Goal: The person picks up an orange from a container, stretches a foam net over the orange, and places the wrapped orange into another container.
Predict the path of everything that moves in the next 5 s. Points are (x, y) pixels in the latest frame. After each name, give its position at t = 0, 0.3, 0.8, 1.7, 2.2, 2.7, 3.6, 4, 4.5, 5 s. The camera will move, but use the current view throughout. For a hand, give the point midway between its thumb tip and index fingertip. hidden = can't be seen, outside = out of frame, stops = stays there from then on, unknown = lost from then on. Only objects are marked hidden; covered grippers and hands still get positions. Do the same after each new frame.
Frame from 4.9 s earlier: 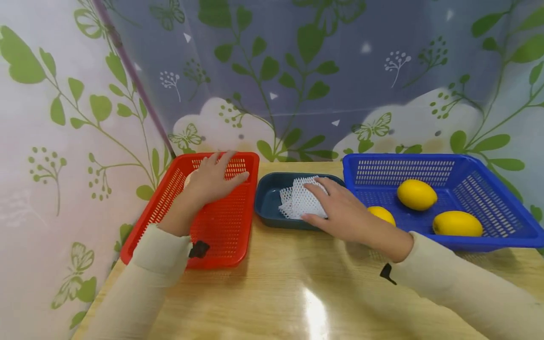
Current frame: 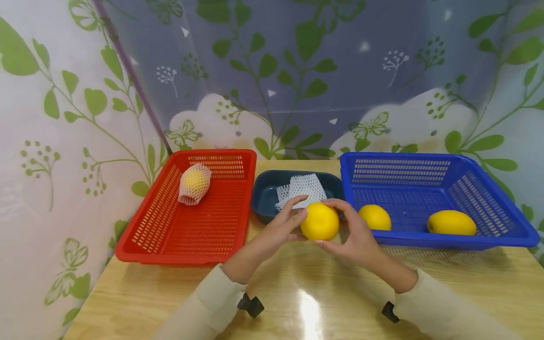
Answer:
orange: (320, 222) (310, 231) (307, 229) (312, 238) (313, 237) (313, 228) (308, 231) (307, 235) (309, 240) (307, 250)
left hand: (307, 202) (305, 213) (304, 215) (315, 239) (313, 228) (306, 221) (304, 225) (303, 227) (305, 232) (304, 244)
right hand: (319, 219) (310, 229) (308, 229) (310, 216) (311, 216) (317, 215) (310, 217) (308, 229) (310, 235) (306, 245)

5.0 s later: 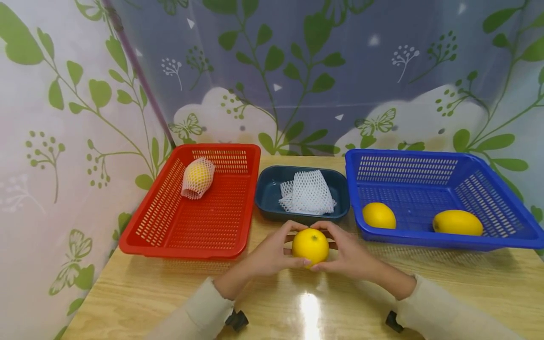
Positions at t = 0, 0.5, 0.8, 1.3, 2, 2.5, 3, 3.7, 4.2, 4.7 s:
left hand: (307, 241) (306, 244) (307, 242) (308, 240) (309, 240) (309, 240) (308, 240) (306, 235) (290, 209) (279, 184)
right hand: (309, 242) (308, 245) (309, 244) (310, 208) (309, 193) (313, 198) (313, 194) (315, 184) (322, 188) (324, 207)

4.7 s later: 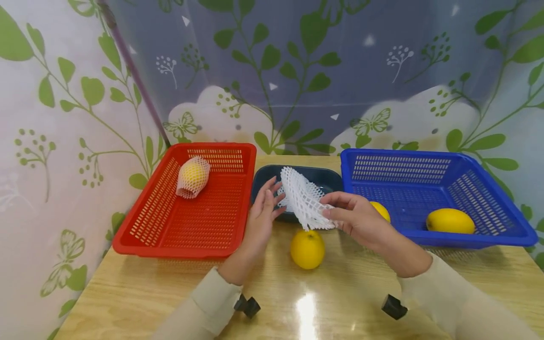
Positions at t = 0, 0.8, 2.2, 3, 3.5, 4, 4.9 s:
white foam net: (306, 200) (298, 219) (310, 223) (309, 242) stops
left hand: (275, 183) (277, 191) (291, 210) (295, 235) (291, 241) (291, 240) (292, 233)
right hand: (319, 206) (322, 198) (313, 217) (320, 232) (320, 236) (320, 232) (318, 229)

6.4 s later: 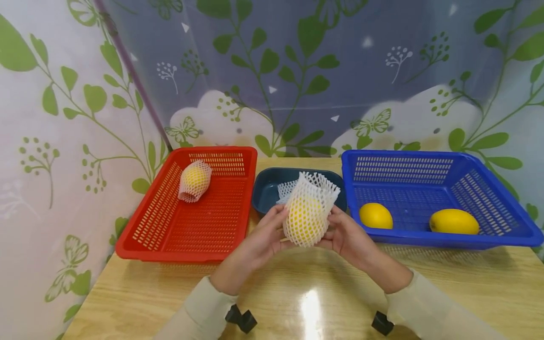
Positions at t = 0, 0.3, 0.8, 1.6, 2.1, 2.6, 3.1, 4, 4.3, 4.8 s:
white foam net: (309, 210) (311, 212) (312, 216) (312, 219) stops

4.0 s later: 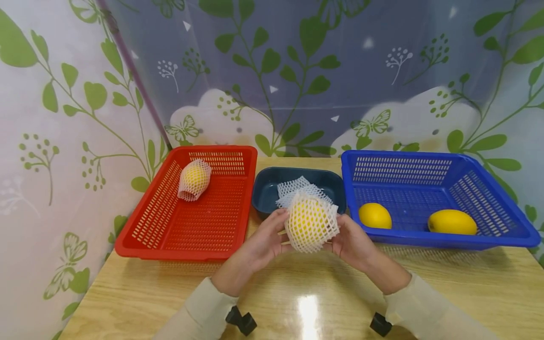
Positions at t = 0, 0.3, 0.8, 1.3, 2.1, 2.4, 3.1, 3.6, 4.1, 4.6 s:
left hand: (290, 210) (291, 213) (292, 214) (291, 209) (290, 210) (291, 213) (297, 220) (292, 210) (295, 214) (296, 215)

